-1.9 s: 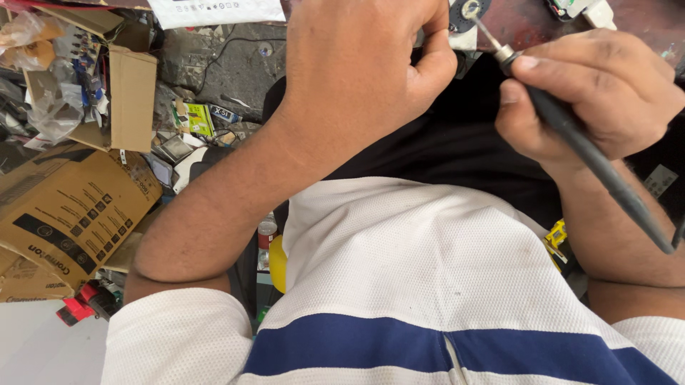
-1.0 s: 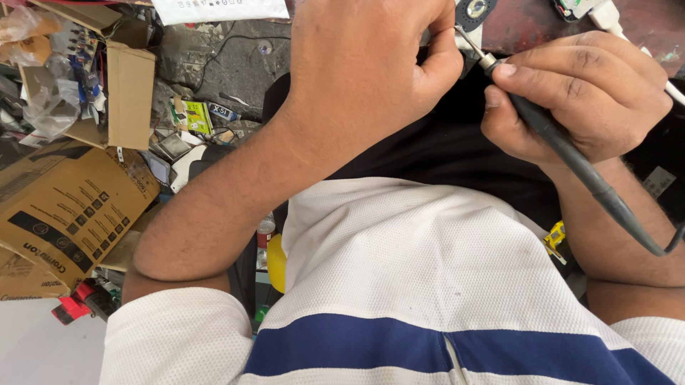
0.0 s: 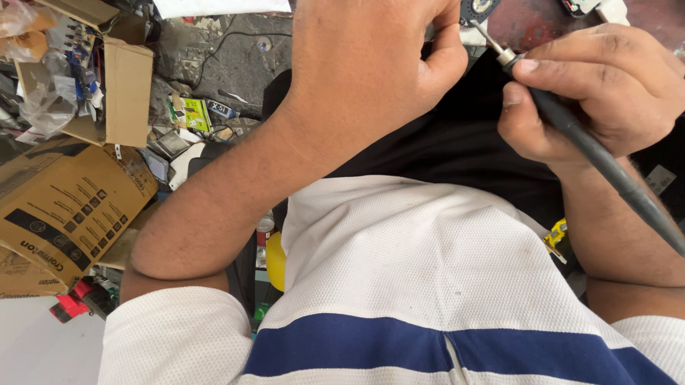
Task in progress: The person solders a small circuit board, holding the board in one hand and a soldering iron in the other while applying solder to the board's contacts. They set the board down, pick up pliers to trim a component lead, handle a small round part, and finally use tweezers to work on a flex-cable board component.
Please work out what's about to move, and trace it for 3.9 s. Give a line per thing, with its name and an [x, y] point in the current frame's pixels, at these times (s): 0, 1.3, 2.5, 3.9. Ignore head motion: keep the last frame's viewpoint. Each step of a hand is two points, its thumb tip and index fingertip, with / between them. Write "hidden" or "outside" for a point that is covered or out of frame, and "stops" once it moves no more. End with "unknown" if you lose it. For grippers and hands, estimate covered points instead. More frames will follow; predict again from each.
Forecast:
black soldering iron: [576, 133] [567, 133] [538, 104] [516, 99]
left hand: [450, 27]/[434, 35] [448, 30]/[437, 37] [455, 29]/[436, 38] [439, 46]/[420, 48]
right hand: [510, 83]/[527, 63] [508, 82]/[523, 65] [500, 40]/[502, 28] [486, 32]/[491, 31]

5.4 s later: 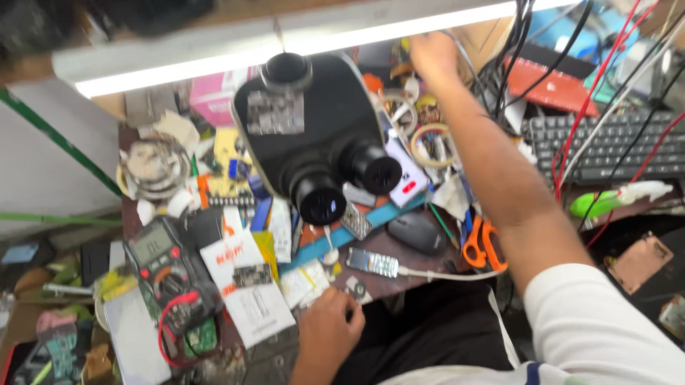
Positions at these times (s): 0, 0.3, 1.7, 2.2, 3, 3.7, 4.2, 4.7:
small round black speaker with thin wires: [356, 290] [356, 290] [436, 350] [437, 324] hidden hidden hidden hidden
left hand: [359, 306]/[351, 310] [363, 303]/[354, 307] [413, 361]/[410, 350] [432, 356]/[413, 326] [419, 341]/[411, 332] [430, 355]/[424, 345] [443, 383]/[442, 383] [444, 381]/outside

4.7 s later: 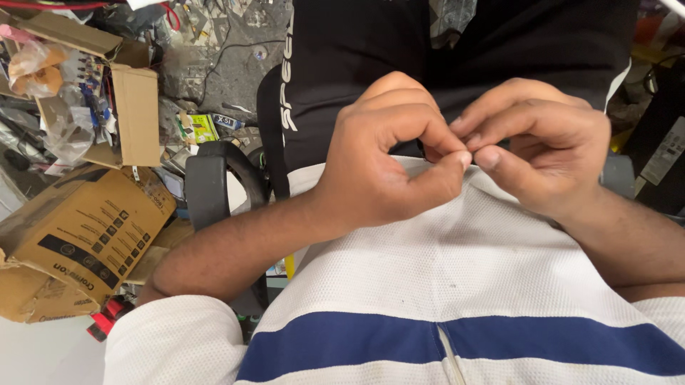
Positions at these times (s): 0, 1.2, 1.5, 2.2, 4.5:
left hand: [460, 159]/[443, 163] [451, 160]/[445, 152] [455, 159]/[450, 151] [432, 144]/[446, 151] [440, 117]/[436, 113]
right hand: [475, 147]/[475, 140] [462, 154]/[466, 145] [469, 154]/[474, 144] [494, 125]/[501, 118] unknown

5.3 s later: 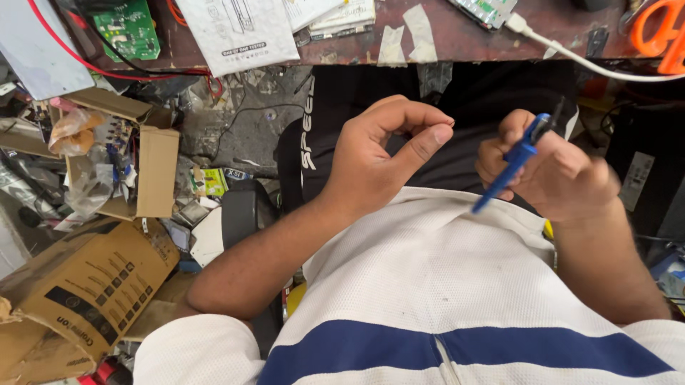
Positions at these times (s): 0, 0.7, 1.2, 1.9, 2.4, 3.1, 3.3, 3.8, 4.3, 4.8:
small round black speaker with thin wires: hidden [402, 152] [404, 154] [410, 166] [411, 165] hidden hidden hidden hidden hidden
blue-handled cutting pliers: [521, 153] [522, 154] [461, 170] [472, 172] [475, 172] [592, 123] [548, 141] [481, 177] [478, 178] [476, 181]
left hand: [444, 134]/[445, 124] [447, 145]/[445, 143] [449, 144]/[446, 144] [453, 150]/[451, 146] [453, 149]/[449, 150] [447, 165]/[446, 167] [458, 160]/[451, 166] [452, 154]/[449, 146] [437, 159]/[455, 139] [444, 161]/[454, 144]
right hand: [592, 175]/[524, 157] [529, 184]/[508, 138] [465, 182]/[456, 135] [464, 176]/[464, 131] [465, 174]/[463, 129] [586, 115]/[608, 77] [563, 149]/[576, 104] [474, 184]/[471, 143] [465, 175]/[466, 136] [462, 176]/[469, 140]

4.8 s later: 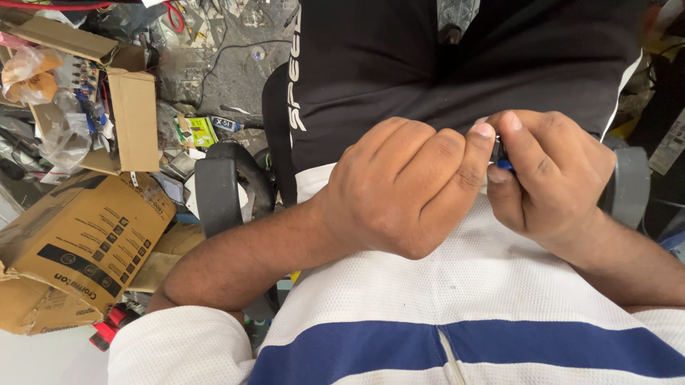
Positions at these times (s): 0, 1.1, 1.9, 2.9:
blue-handled cutting pliers: [502, 160] [645, 122] [380, 10] outside
left hand: [467, 142]/[484, 122] [473, 148]/[480, 141] [490, 218]/[492, 211] [447, 131]/[449, 124]
right hand: [484, 152]/[502, 110] [638, 127]/[682, 68] [378, 35]/[322, 3] outside

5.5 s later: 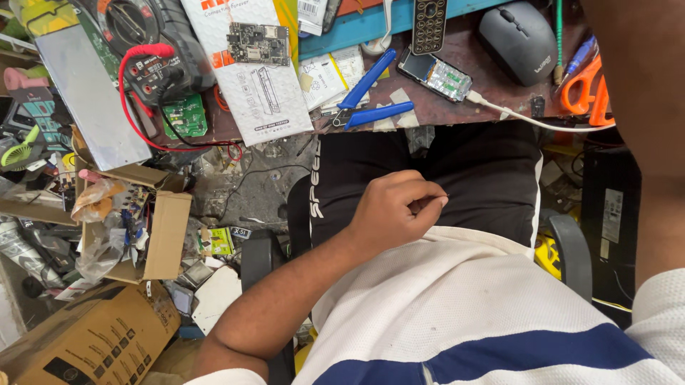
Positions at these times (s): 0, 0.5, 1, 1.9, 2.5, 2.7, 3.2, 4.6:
round yellow tin of brown flux: hidden hidden hidden [460, 179] [456, 185] [453, 187] [448, 187] [448, 189]
left hand: [442, 199]/[440, 197] [443, 205]/[442, 202] [432, 175]/[434, 173] [430, 180]/[427, 163] [431, 187]/[421, 168] [432, 186]/[422, 169] [430, 185]/[426, 172] [427, 186]/[430, 172]

